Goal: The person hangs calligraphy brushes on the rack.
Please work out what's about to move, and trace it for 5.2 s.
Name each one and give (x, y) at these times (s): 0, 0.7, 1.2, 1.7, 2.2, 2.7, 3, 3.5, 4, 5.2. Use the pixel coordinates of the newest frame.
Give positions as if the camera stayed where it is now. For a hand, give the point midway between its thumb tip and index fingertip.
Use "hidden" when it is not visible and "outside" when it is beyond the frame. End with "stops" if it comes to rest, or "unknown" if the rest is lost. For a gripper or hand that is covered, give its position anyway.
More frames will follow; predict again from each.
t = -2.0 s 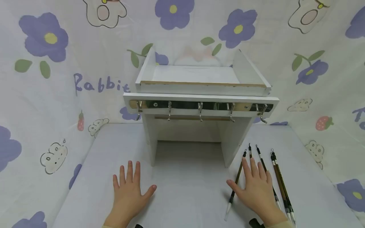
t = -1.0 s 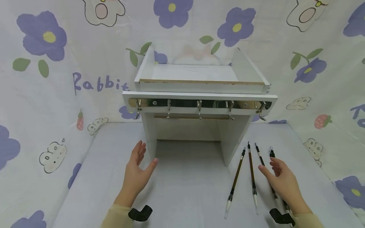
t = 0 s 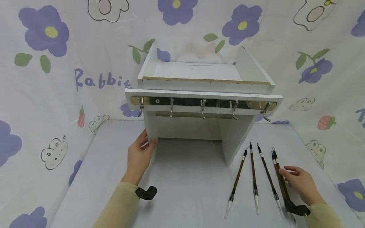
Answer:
brown calligraphy brush with thick black ends: (284, 185) (284, 184) (284, 185) (284, 184) (287, 182) (287, 167) (283, 160) (281, 158) (266, 164) (261, 162)
right hand: (276, 164) (274, 167) (273, 168) (273, 168) (276, 167) (275, 151) (275, 146) (274, 145) (259, 152) (256, 151)

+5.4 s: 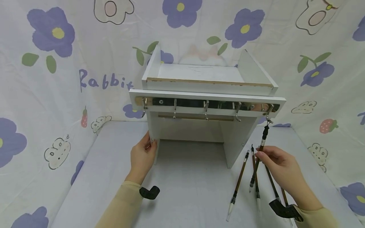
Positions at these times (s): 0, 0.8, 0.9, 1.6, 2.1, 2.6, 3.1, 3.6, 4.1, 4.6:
brown calligraphy brush with thick black ends: (258, 158) (255, 151) (255, 151) (251, 149) stops
right hand: (254, 150) (251, 146) (251, 146) (259, 147) (270, 151) (275, 158) (274, 163) (273, 164) (272, 165) (275, 160)

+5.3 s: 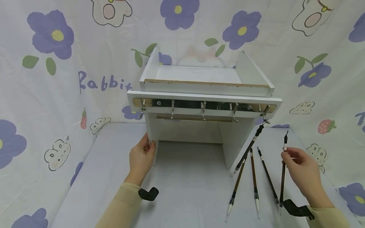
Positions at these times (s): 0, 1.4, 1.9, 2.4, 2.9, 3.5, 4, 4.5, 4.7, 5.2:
slim reddish-brown calligraphy brush: (283, 173) (263, 165) (260, 167) (251, 165) (248, 166) (246, 164) stops
right hand: (277, 148) (258, 143) (251, 145) (241, 143) (237, 142) stops

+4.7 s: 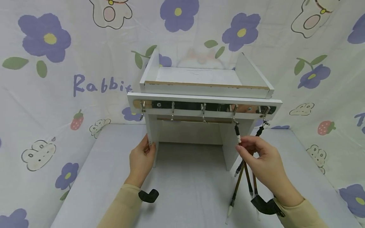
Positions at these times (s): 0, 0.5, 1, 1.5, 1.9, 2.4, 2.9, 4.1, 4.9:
slim reddish-brown calligraphy brush: (245, 164) (245, 164) (244, 163) (237, 159) (237, 159) (239, 160) (238, 161) (224, 148) (224, 148)
right hand: (236, 143) (236, 143) (236, 144) (236, 144) (234, 142) (233, 142) (233, 142) (234, 144) (261, 148)

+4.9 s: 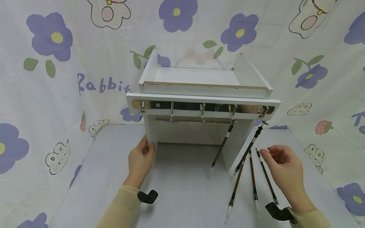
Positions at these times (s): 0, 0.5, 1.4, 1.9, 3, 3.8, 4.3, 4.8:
black calligraphy brush: (269, 182) (269, 182) (267, 181) (267, 180) (275, 170) (273, 159) (253, 152) (244, 153)
right hand: (260, 148) (261, 152) (256, 158) (257, 160) (269, 148) (269, 139) (254, 141) (243, 142)

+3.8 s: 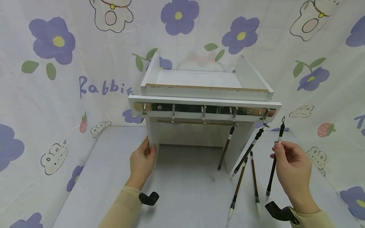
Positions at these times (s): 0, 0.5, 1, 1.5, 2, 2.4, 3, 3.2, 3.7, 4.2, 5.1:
black calligraphy brush: (275, 161) (254, 155) (245, 155) (232, 163) (222, 166) (219, 166) (219, 165) (218, 164) (216, 163) (216, 163) (213, 164)
right hand: (270, 141) (255, 143) (244, 145) (226, 146) (215, 148) (212, 148) (212, 146) (212, 145) (210, 144) (210, 144) (206, 146)

